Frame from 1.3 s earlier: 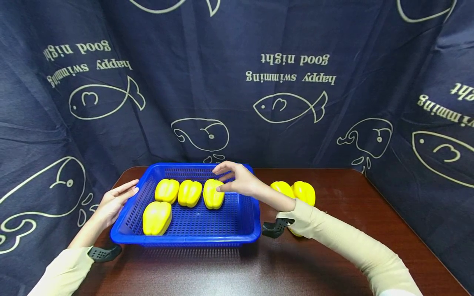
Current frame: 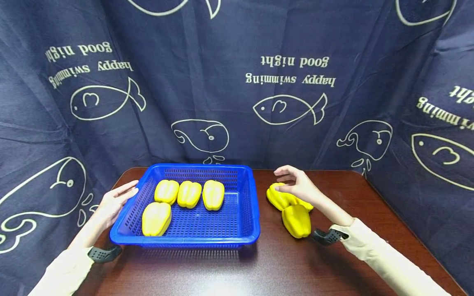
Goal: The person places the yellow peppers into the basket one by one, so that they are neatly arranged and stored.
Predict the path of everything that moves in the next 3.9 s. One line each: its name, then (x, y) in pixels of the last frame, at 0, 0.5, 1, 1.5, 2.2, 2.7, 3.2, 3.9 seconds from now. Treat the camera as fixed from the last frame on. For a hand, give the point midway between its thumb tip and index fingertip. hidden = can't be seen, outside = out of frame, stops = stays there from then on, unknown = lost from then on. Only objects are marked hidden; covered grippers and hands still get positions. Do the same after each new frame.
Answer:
right hand: (276, 182) (293, 194) (301, 205) (302, 211) (301, 214) (302, 216) (302, 215) (302, 211)

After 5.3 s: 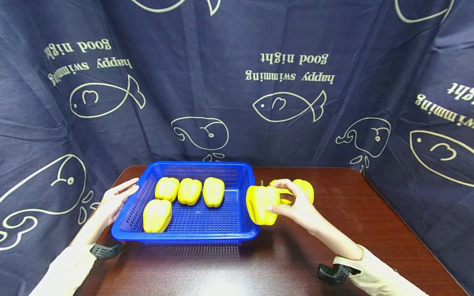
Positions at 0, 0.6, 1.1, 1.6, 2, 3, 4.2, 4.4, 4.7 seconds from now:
yellow bell pepper: (262, 205) (241, 202) (228, 195) (213, 193) (206, 192) (194, 207) (184, 214) stops
right hand: (271, 197) (247, 194) (234, 187) (219, 184) (209, 184) (196, 200) (186, 208) stops

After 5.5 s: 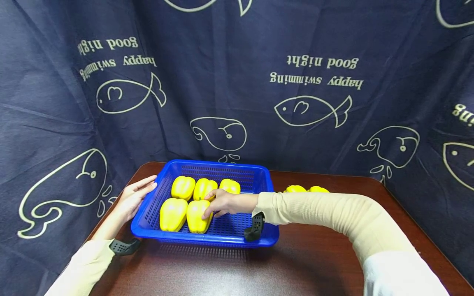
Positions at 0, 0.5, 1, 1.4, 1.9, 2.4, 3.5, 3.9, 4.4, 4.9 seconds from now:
right hand: (204, 211) (203, 211) (207, 207) (211, 200) (219, 191) (232, 184) (274, 174) (295, 174) (317, 177) (327, 183)

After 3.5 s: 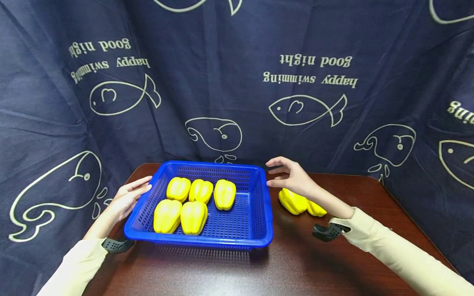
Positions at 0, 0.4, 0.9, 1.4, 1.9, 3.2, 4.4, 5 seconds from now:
yellow bell pepper: (316, 206) (316, 206) (316, 206) (316, 206) (316, 206) (316, 200) (320, 198) (317, 181)
right hand: (268, 174) (289, 174) (312, 177) (323, 182) (322, 186) (320, 197) (325, 190) (319, 175)

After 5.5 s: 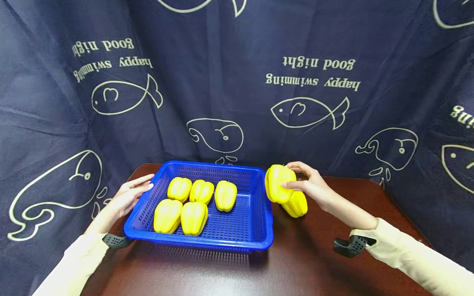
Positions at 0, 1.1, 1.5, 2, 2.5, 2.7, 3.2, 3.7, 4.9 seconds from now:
yellow bell pepper: (280, 183) (234, 205) (225, 210) (222, 216) (222, 221) stops
right hand: (285, 177) (234, 198) (227, 203) (224, 209) (223, 216) (223, 216) (224, 217) (225, 215) (247, 193)

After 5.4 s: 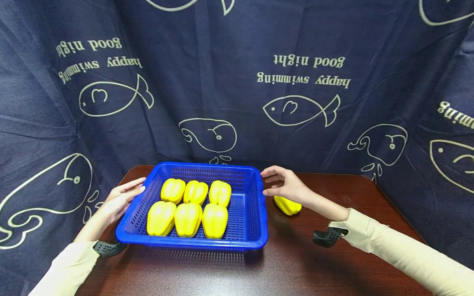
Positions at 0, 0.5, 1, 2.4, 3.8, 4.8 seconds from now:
yellow bell pepper: (287, 204) (287, 204) (287, 204) (288, 200) (287, 201) (288, 194)
right hand: (263, 183) (282, 177) (291, 182) (292, 193) (291, 196) (293, 189)

